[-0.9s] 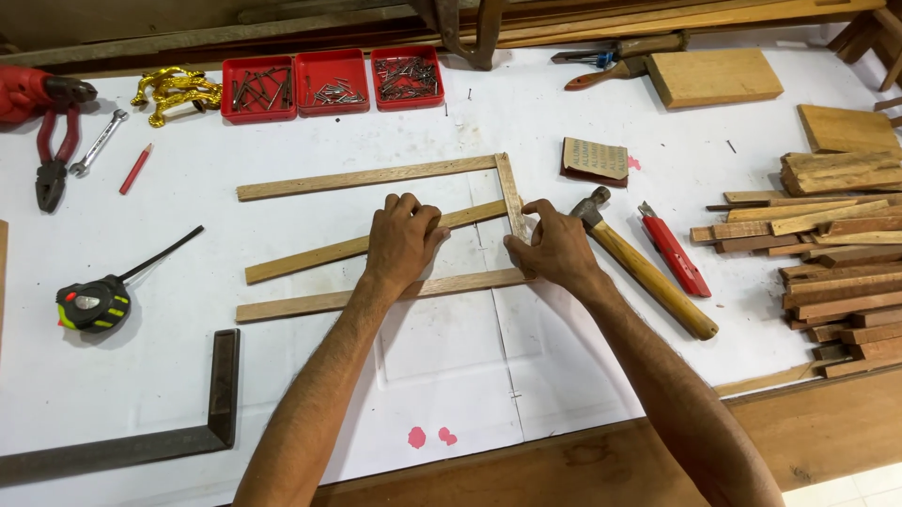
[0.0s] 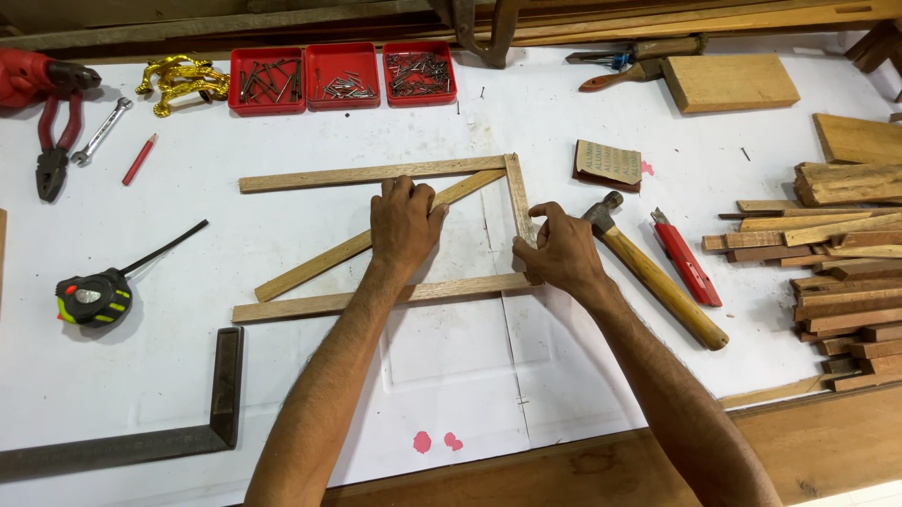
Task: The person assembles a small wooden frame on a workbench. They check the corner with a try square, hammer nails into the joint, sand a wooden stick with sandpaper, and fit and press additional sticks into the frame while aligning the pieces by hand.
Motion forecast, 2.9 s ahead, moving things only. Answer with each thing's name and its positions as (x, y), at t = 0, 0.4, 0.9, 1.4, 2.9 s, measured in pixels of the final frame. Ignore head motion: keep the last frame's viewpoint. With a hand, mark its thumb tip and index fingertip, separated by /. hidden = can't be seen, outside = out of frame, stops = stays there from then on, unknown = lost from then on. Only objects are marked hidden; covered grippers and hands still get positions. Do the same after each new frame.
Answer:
loose light wooden stick: (383, 232) (381, 232) (381, 219) stops
left hand: (447, 210)/(429, 204) (443, 210)/(425, 201) (297, 244)/(275, 221) (251, 317)/(236, 295) (265, 293)/(255, 280)
right hand: (519, 243)/(535, 217) (516, 240)/(535, 212) (371, 227)/(377, 207) (309, 261)/(292, 254) (293, 285)/(300, 263)

